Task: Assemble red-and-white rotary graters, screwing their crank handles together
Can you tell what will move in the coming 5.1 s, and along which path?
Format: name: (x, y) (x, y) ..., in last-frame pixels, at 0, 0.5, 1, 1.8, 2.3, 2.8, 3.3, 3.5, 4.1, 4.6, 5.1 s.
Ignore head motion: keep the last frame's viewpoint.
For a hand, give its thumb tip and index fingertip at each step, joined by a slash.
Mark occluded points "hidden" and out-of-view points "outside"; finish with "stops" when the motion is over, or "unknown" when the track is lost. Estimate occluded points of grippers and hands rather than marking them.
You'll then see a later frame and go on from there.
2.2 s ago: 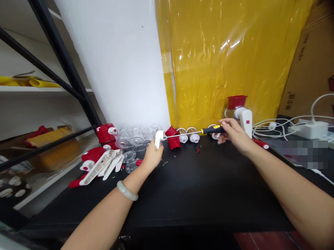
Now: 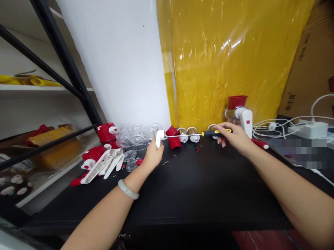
black-and-yellow screwdriver: (203, 134) (215, 130) (213, 133) (203, 133) (204, 133) (197, 131) stops
white crank handle with red grip: (158, 143) (159, 149) (161, 150) (156, 143) (156, 141) (153, 139) (153, 140) (154, 139) (153, 139) (154, 140) (156, 140)
left hand: (163, 146)/(162, 144) (167, 147)/(166, 145) (170, 149)/(168, 145) (163, 143)/(161, 142) (163, 143)/(161, 141) (158, 142)/(157, 139) (157, 141)/(157, 139) (158, 141)/(157, 138) (157, 140)/(156, 137) (158, 143)/(158, 140) (160, 143)/(159, 140)
right hand: (215, 127)/(217, 131) (233, 127)/(238, 125) (230, 129)/(235, 126) (220, 137)/(222, 130) (220, 125)/(224, 135) (215, 132)/(216, 131) (215, 132)/(217, 125) (215, 130)/(218, 130) (214, 131)/(216, 130) (216, 130)/(214, 123) (218, 127)/(215, 128)

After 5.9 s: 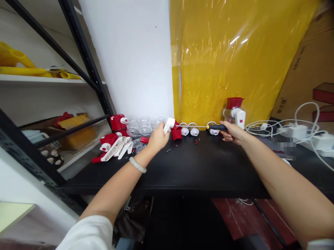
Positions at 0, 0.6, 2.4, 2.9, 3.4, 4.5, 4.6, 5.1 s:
black-and-yellow screwdriver: (206, 127) (214, 143) (216, 145) stops
white crank handle with red grip: (165, 129) (160, 160) (165, 163) stops
red grater base: (109, 141) (109, 141) hidden (146, 153) (181, 165) (195, 152) stops
clear plastic grater housing: (159, 124) (159, 124) (159, 124) (157, 126) (156, 127) (187, 115) (187, 112) (196, 122)
left hand: (166, 132)/(166, 128) (164, 165)/(163, 157) unknown
right hand: (220, 122)/(224, 131) (227, 140)/(229, 145) (199, 154)/(198, 149) (154, 127)/(156, 117) (148, 124)/(153, 117) (205, 118)/(201, 117) (197, 124)/(199, 120) (193, 111)/(197, 95)

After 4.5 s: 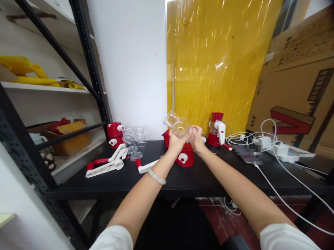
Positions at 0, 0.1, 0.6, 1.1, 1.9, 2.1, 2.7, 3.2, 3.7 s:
clear plastic grater housing: (178, 126) (178, 123) (185, 131) (186, 135) (185, 136) (186, 136) (186, 137) (188, 141) (188, 140)
left hand: (191, 134)/(177, 128) (186, 131)/(172, 127) (182, 138)/(184, 130) (185, 158)/(185, 139) (185, 156)/(185, 142) (185, 156)/(185, 141) (185, 157)/(184, 141) (187, 157)/(185, 141) (188, 154)/(184, 140)
right hand: (193, 129)/(190, 128) (186, 133)/(188, 130) (183, 123)/(186, 110) (186, 129)/(185, 117) (186, 132)/(184, 124) (184, 132)/(186, 124) (183, 130)/(185, 123) (178, 129)/(185, 124) (178, 125)/(182, 123)

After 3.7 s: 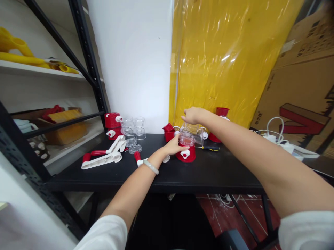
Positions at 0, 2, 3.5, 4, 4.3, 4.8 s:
white crank handle with red grip: (145, 162) (145, 162) (145, 162) (145, 162) (145, 162) (151, 157)
red grater base: (186, 153) (178, 156) stops
clear plastic grater housing: (190, 134) (181, 134) (183, 131) stops
metal grater drum: (204, 134) (201, 133) (187, 137) (185, 136) (185, 136) (182, 134)
left hand: (189, 149)/(186, 133) (162, 149)/(161, 142) (176, 145)/(172, 127) (177, 145)/(173, 128) (177, 145)/(173, 128) (157, 158)/(156, 153)
right hand: (181, 118)/(185, 115) (196, 131)/(199, 124) (197, 136)/(198, 145) (196, 135)/(195, 141) (196, 135)/(195, 140) (186, 140)/(185, 135)

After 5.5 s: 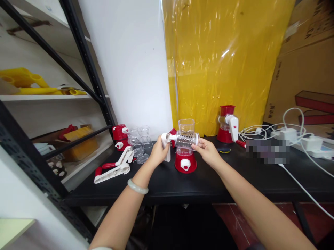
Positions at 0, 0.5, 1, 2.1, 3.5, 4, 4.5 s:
white crank handle with red grip: (167, 148) (167, 141) (167, 141) (167, 145) (168, 128) (170, 126) (164, 152)
left hand: (169, 144)/(167, 137) (167, 143)/(165, 131) (169, 144)/(165, 130) (175, 129)/(178, 125) (163, 123)/(163, 123) (156, 124)/(156, 124) (152, 164)/(153, 166)
right hand: (191, 146)/(192, 145) (191, 147)/(191, 147) (190, 147)/(191, 146) (191, 145)/(192, 145) (195, 142)/(197, 133) stops

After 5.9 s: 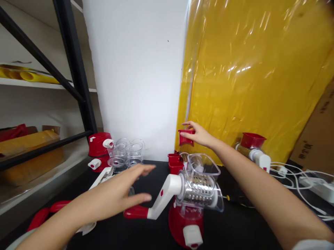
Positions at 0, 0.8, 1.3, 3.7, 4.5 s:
white crank handle with red grip: (161, 201) (161, 201) (161, 205) (239, 174) (242, 172)
red grater base: (187, 224) (187, 224) (188, 224) (221, 168) (222, 167)
clear plastic grater housing: (199, 184) (199, 184) (198, 190) (228, 146) (228, 146)
red food pusher: (186, 138) (220, 142) (204, 171) (236, 136) (240, 137)
left hand: (147, 195)/(153, 168) (197, 183)/(193, 144) (187, 202)/(191, 173) unknown
right hand: (181, 134)/(182, 125) (220, 148)/(221, 122) (212, 184)/(198, 148) (235, 151)/(237, 142) (240, 147)/(247, 134)

